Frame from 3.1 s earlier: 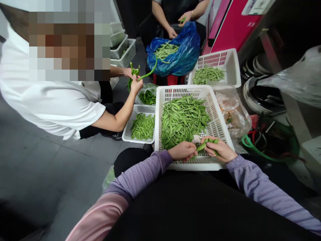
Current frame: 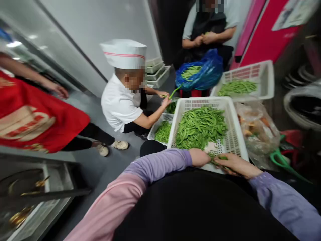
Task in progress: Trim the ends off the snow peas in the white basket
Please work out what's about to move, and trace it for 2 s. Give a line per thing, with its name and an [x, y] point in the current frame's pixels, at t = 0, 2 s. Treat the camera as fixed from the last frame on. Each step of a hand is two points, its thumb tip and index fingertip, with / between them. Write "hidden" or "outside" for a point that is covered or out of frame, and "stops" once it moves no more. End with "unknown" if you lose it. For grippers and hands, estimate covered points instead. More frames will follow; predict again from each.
handful of snow peas: [217, 159] [208, 148]
left hand: [209, 162]/[208, 164] [205, 148]/[205, 151]

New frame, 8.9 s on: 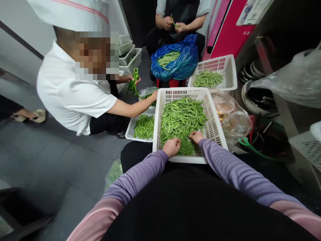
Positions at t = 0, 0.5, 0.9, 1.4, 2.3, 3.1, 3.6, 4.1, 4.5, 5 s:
small bunch of snow peas: hidden [190, 139] [191, 145] [190, 148] hidden [191, 142] [190, 146] [211, 140] [208, 137] [205, 135]
left hand: [178, 143]/[180, 142] [187, 140]/[187, 141] [186, 141]/[188, 143] [186, 150]/[188, 149] [180, 144]/[183, 143] [183, 140]/[184, 146] [187, 145]/[186, 149] [187, 152]/[191, 145] [187, 152]/[185, 156] [187, 152]/[185, 155]
right hand: [189, 136]/[191, 137] [188, 135]/[191, 136] [189, 141]/[190, 142] [187, 150]/[189, 154] [195, 143]/[193, 142] [206, 139]/[199, 134] [189, 147]/[188, 147] [207, 138]/[206, 139] [197, 148]/[191, 143] [207, 130]/[204, 130]

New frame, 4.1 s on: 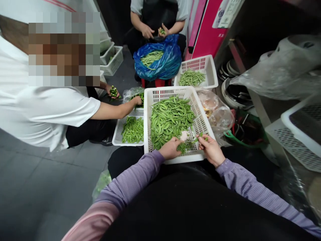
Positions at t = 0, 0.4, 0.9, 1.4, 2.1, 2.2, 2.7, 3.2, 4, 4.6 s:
small bunch of snow peas: [203, 137] [199, 135] [196, 133] [192, 135] [186, 140] [184, 141] [188, 136] [191, 140] [185, 130] [191, 135]
left hand: [180, 152]/[183, 144] [181, 152]/[179, 156] [181, 152]/[179, 156] [178, 150]/[180, 152] [178, 141]/[179, 144] [178, 140]/[179, 145] [175, 150]/[175, 152] [180, 148]/[179, 153] [176, 148]/[180, 146] [180, 144]/[180, 146]
right hand: [199, 136]/[198, 137] [190, 147]/[184, 142] [197, 127]/[194, 128] [186, 129]/[185, 129] [185, 143]/[184, 142] [186, 143]/[183, 142] [186, 139]/[187, 136] [185, 142]/[186, 138] [186, 132]/[185, 131] [187, 133]/[191, 135]

